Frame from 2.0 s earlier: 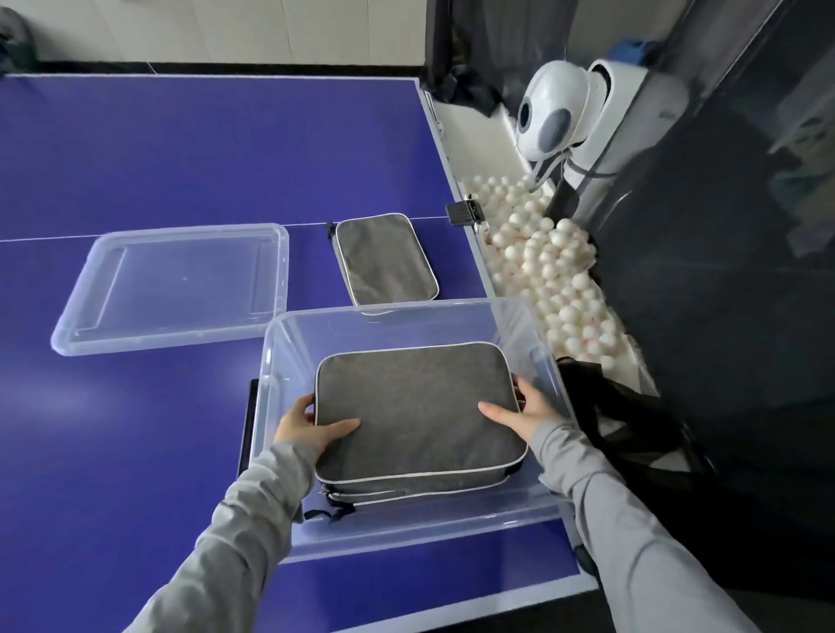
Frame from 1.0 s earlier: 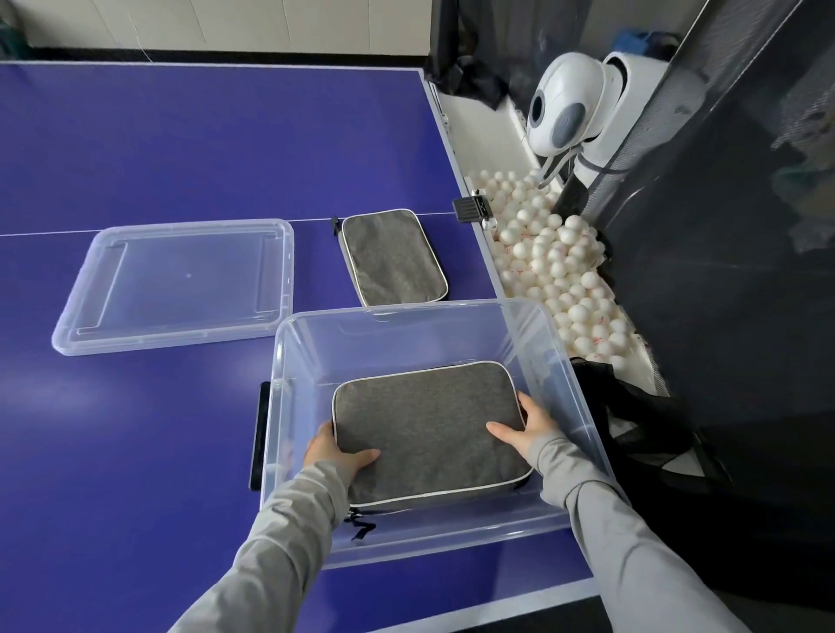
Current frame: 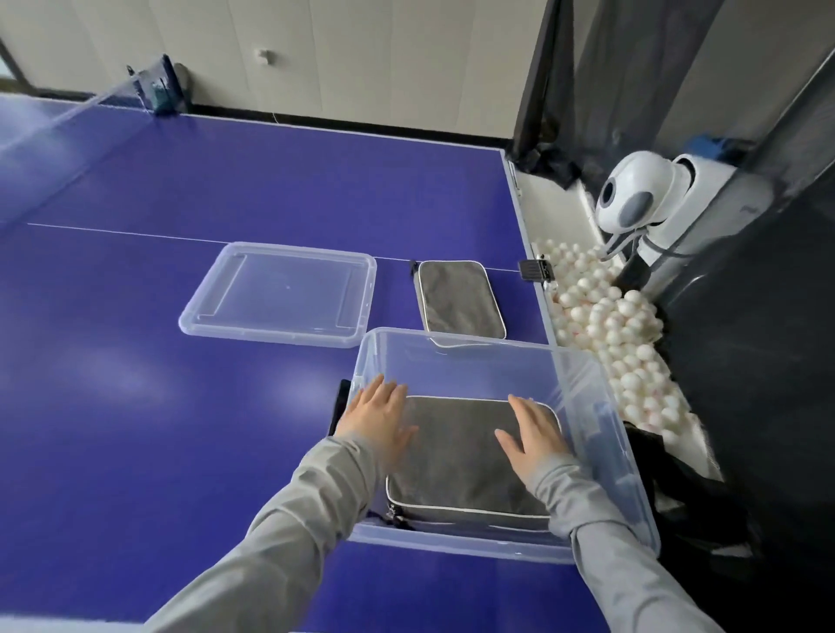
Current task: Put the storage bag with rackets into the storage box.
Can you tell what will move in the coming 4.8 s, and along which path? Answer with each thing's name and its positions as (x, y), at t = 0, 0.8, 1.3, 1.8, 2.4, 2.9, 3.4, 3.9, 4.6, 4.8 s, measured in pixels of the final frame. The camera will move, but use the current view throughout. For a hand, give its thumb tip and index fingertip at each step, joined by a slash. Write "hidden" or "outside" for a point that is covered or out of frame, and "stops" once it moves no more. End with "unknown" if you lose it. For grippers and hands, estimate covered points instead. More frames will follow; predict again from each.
left hand: (415, 416)/(404, 372) outside outside outside outside outside outside outside outside outside
right hand: (498, 424)/(512, 389) (46, 571)/(62, 522) outside outside outside outside outside outside outside outside

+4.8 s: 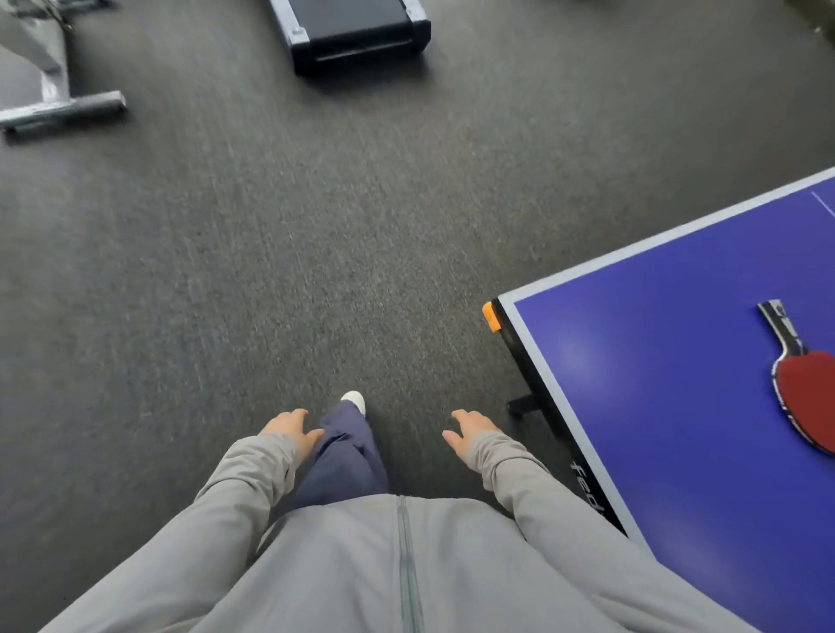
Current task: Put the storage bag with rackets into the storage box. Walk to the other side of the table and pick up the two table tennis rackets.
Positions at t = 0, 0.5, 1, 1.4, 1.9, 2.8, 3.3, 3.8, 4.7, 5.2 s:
red racket with long black and beige handle: (809, 389) (809, 389) (809, 389) (809, 389) (809, 389) (809, 389) (811, 395) outside outside outside
left hand: (320, 427)/(301, 410) (310, 263)/(300, 254) (402, 163)/(397, 156) (491, 122)/(492, 121) (586, 115)/(592, 121) (821, 187)/outside outside outside outside outside
right hand: (445, 430)/(455, 413) (402, 285)/(415, 282) (477, 199)/(489, 207) (539, 173)/(549, 189) (605, 164)/(612, 187) (786, 270)/(768, 296) (788, 316)/(764, 330) outside outside outside

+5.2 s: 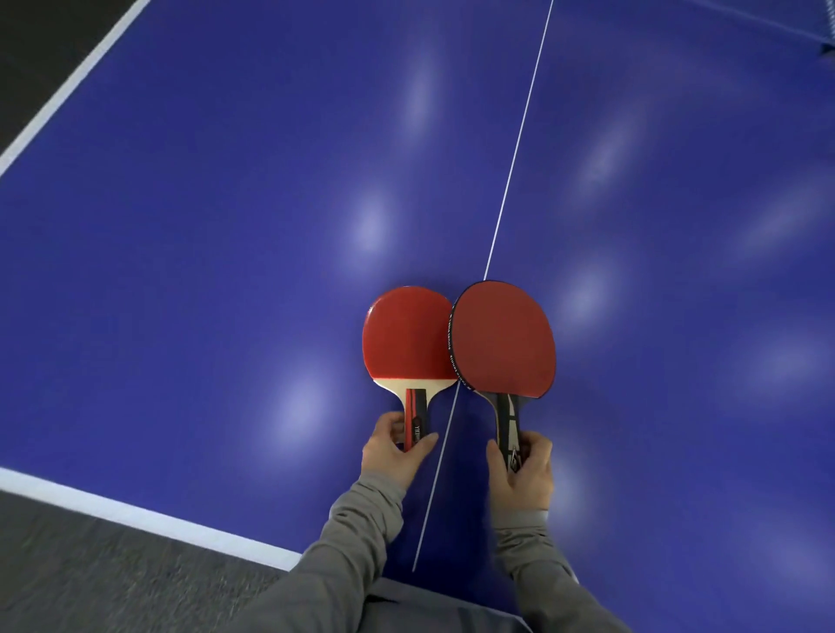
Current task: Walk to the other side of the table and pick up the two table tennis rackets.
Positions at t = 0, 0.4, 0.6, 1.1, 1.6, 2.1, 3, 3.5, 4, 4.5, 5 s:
red racket with long black and beige handle: (502, 348) (431, 333) (417, 338) (409, 338) (411, 338) (411, 337) (433, 378) (497, 444) (614, 594) outside outside
red racket with short red and black handle: (410, 345) (391, 357) (391, 367) (409, 358) (411, 353) (411, 352) (427, 394) (488, 461) (603, 616) outside outside
left hand: (433, 436)/(408, 419) (413, 466)/(407, 418) (414, 467)/(408, 420) (419, 462)/(410, 418) (435, 447)/(410, 416) (422, 428)/(394, 406) (443, 479)/(420, 463) (482, 561)/(461, 533) outside outside outside
right hand: (490, 444)/(513, 438) (430, 424)/(450, 416) (416, 424)/(438, 413) (403, 426)/(421, 406) (459, 424)/(473, 412) (507, 451)/(515, 440) (555, 489)/(559, 455) (604, 617)/(621, 573) outside outside outside

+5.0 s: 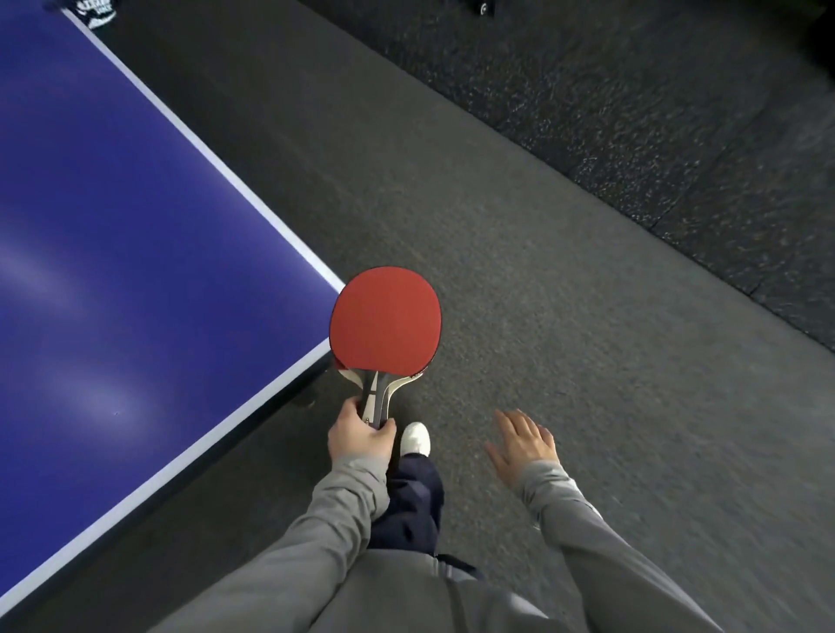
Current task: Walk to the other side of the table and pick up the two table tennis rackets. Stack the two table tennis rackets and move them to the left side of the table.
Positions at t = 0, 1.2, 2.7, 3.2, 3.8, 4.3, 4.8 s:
red racket with long black and beige handle: (385, 330) (342, 130) outside outside outside outside outside
red racket with short red and black handle: (382, 345) (346, 144) (219, 4) outside outside outside outside
left hand: (391, 418)/(370, 404) (391, 140)/(377, 144) outside outside outside outside outside
right hand: (485, 439)/(497, 403) (458, 125)/(451, 116) outside outside outside outside outside

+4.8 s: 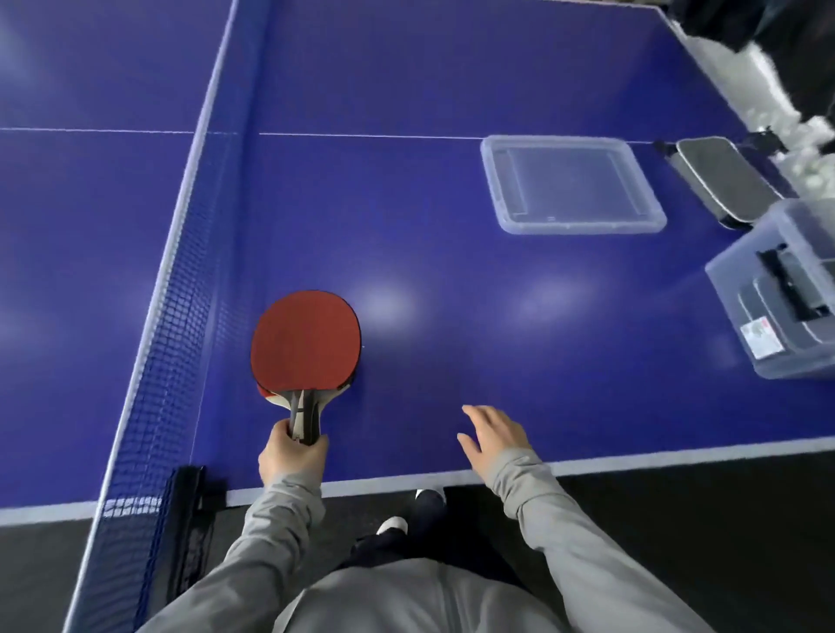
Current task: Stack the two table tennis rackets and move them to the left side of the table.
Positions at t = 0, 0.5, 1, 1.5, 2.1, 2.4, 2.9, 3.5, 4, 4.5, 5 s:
red racket with long black and beige handle: (305, 350) (279, 337) (260, 340) (273, 345) stops
red racket with short red and black handle: (304, 362) (279, 350) (284, 348) stops
left hand: (322, 434)/(305, 432) (293, 412)/(278, 408) (269, 420)/(266, 416) (274, 422)/(256, 394) (284, 428)/(255, 403) (298, 427)/(274, 384) (423, 394)/(417, 354) (719, 407)/(701, 360) outside outside (828, 218)/(792, 188)
right hand: (459, 430)/(465, 401) (443, 396)/(445, 368) (426, 408)/(430, 376) (417, 425)/(427, 383) (418, 424)/(428, 383) (420, 421)/(429, 382) (494, 414)/(511, 381) (771, 460)/(797, 425) outside outside outside

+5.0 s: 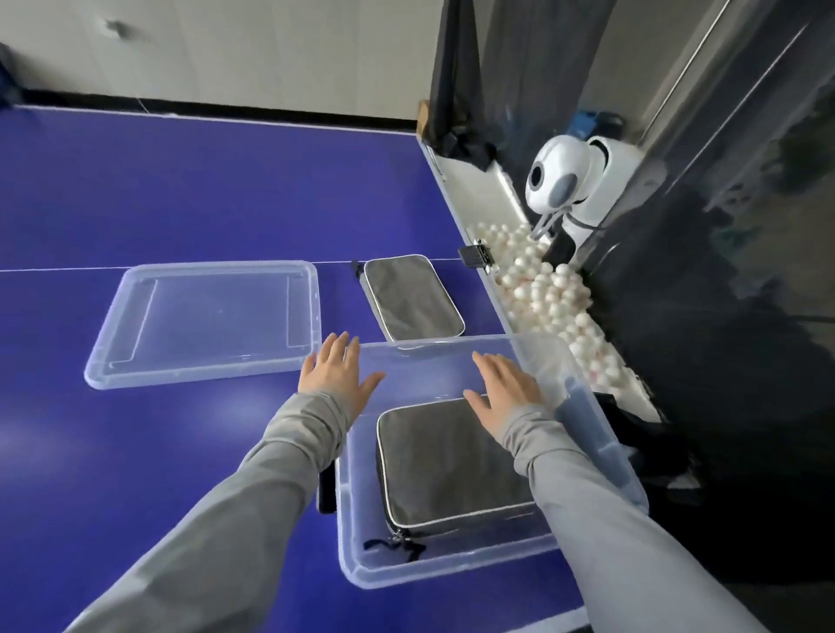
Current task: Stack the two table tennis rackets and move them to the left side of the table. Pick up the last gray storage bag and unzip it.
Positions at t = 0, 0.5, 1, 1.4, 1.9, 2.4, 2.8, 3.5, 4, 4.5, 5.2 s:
gray zippered racket bag with white piping: (411, 300) (411, 300) (411, 300) (410, 308) (410, 288) (432, 240) (302, 355) outside outside outside outside
left hand: (379, 367)/(353, 331) (389, 345)/(358, 336) (403, 331)/(360, 352) (401, 329)/(359, 360) (405, 336)/(360, 352) (353, 314)/(336, 307) (214, 344)/(215, 352) outside outside outside outside
right hand: (468, 386)/(477, 348) (465, 318)/(469, 298) (444, 316)/(462, 309) (433, 322)/(458, 308) (434, 295)/(452, 274) (467, 254)/(493, 237) (344, 380)/(371, 339) outside outside outside outside

